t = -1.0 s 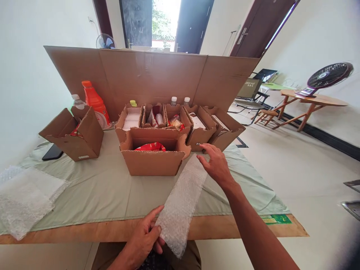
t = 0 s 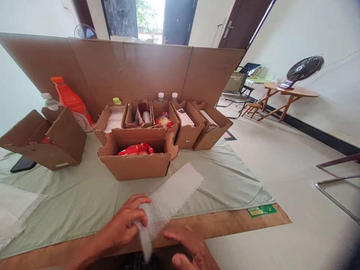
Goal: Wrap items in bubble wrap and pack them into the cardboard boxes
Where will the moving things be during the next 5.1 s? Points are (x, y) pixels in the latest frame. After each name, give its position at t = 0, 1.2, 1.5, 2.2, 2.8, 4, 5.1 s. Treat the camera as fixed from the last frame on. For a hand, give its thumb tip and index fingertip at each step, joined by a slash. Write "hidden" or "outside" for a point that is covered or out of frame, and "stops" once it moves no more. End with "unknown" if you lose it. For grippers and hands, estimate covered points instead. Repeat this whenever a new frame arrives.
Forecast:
bubble wrap sheet: (169, 200) (156, 191) (157, 195) (110, 215) (95, 197) (93, 199) (97, 210)
left hand: (131, 228)/(145, 229) (114, 202)/(119, 195) (121, 194)/(122, 192) (94, 194)/(98, 182) (94, 218)/(94, 201) (88, 222)/(93, 212) (86, 217)/(88, 207)
right hand: (171, 258)/(163, 233) (189, 187)/(185, 182) (189, 179)/(189, 179) (135, 226)/(131, 224) (122, 215)/(115, 208) (114, 218)/(103, 214) (110, 220)/(100, 209)

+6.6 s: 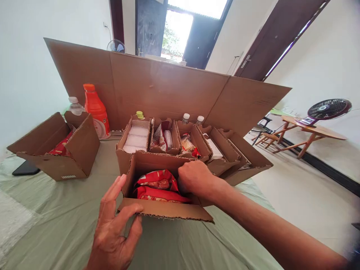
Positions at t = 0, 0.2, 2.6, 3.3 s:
bubble wrap sheet: hidden hidden (85, 166) (90, 160)
cardboard box with red snack packets: (166, 191) (164, 188) (80, 201) (91, 189)
left hand: (133, 212)/(142, 211) (133, 211)/(139, 196) unknown
right hand: (180, 178)/(181, 179) (178, 180)/(176, 178) (110, 188)/(106, 167) (117, 196)/(115, 181)

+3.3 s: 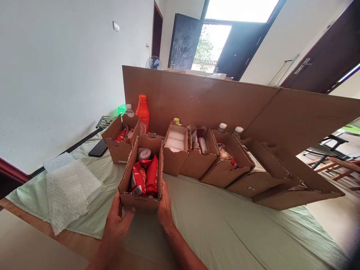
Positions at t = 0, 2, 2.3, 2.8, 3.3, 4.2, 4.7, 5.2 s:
bubble wrap sheet: (145, 154) (151, 133) stops
cardboard box with red snack packets: (144, 177) (149, 145) stops
black smartphone: (99, 149) (93, 157) (108, 191) (127, 209) (109, 202) (100, 166) (96, 154) (96, 154)
left hand: (133, 203)/(128, 191) (92, 153)/(92, 153) (100, 188)/(105, 187) (111, 205)/(116, 200) (94, 199)/(105, 196) unknown
right hand: (162, 187)/(158, 175) (151, 192)/(147, 189) (132, 205)/(131, 189) (135, 222)/(136, 202) (149, 205)/(145, 201) (151, 205)/(145, 205) stops

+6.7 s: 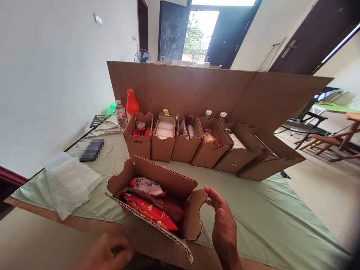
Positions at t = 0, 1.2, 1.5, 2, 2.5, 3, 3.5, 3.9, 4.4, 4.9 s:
cardboard box with red and pink packets: (156, 205) (178, 167) stops
bubble wrap sheet: (65, 185) (65, 185) (65, 185) (67, 179) (67, 184) (157, 234) (163, 239) (164, 236) (169, 215) (172, 214)
left hand: (135, 255)/(134, 256) (156, 181)/(148, 168) (138, 194)/(139, 185) (81, 201)/(79, 195) (74, 195)/(76, 194) (159, 247)/(163, 239) (130, 219)/(130, 219) (129, 217)/(129, 209) (143, 214)/(147, 203) (141, 210)/(141, 200)
right hand: (218, 207)/(208, 190) (206, 180)/(195, 172) (198, 193)/(198, 187) (193, 193)/(197, 184) (196, 221)/(196, 209) (185, 226)/(182, 210) (194, 236)/(192, 215) (198, 232)/(195, 220) (188, 218)/(183, 204) (214, 216)/(209, 207)

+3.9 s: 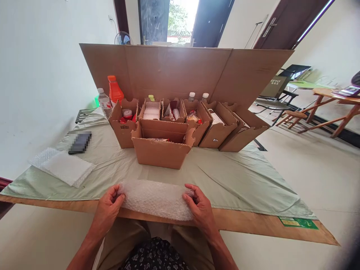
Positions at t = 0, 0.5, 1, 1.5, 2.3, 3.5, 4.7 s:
bubble wrap sheet: (156, 200) (159, 186) (163, 187) (154, 192) (126, 181) (127, 185) (129, 188)
left hand: (125, 191)/(125, 187) (138, 189)/(141, 180) (136, 187)/(135, 179) (123, 179)/(126, 177) (123, 211)/(130, 202) (121, 207)/(125, 200) (117, 203)/(121, 195)
right hand: (185, 194)/(183, 187) (177, 185)/(172, 176) (199, 182)/(196, 176) (178, 195)/(175, 191) (142, 196)/(139, 194) (137, 198)/(131, 199) (135, 193)/(129, 191)

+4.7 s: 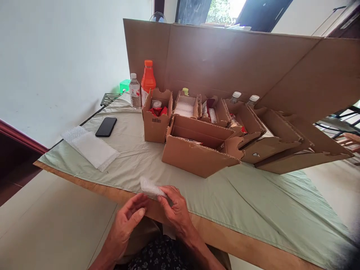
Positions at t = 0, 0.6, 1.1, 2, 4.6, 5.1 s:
cardboard box with red and pink packets: (198, 149) (198, 149) (198, 149) (201, 151) (126, 161) (125, 141)
bubble wrap sheet: (152, 190) (171, 218) (256, 196) hidden (124, 142) (120, 126)
left hand: (142, 206)/(143, 195) (166, 224)/(170, 202) (179, 169)/(187, 150) (177, 161)/(187, 157) unknown
right hand: (159, 197)/(153, 193) (173, 224)/(166, 204) (274, 193)/(266, 188) (210, 151)/(209, 153) (147, 141)/(143, 128) (145, 140)/(139, 133)

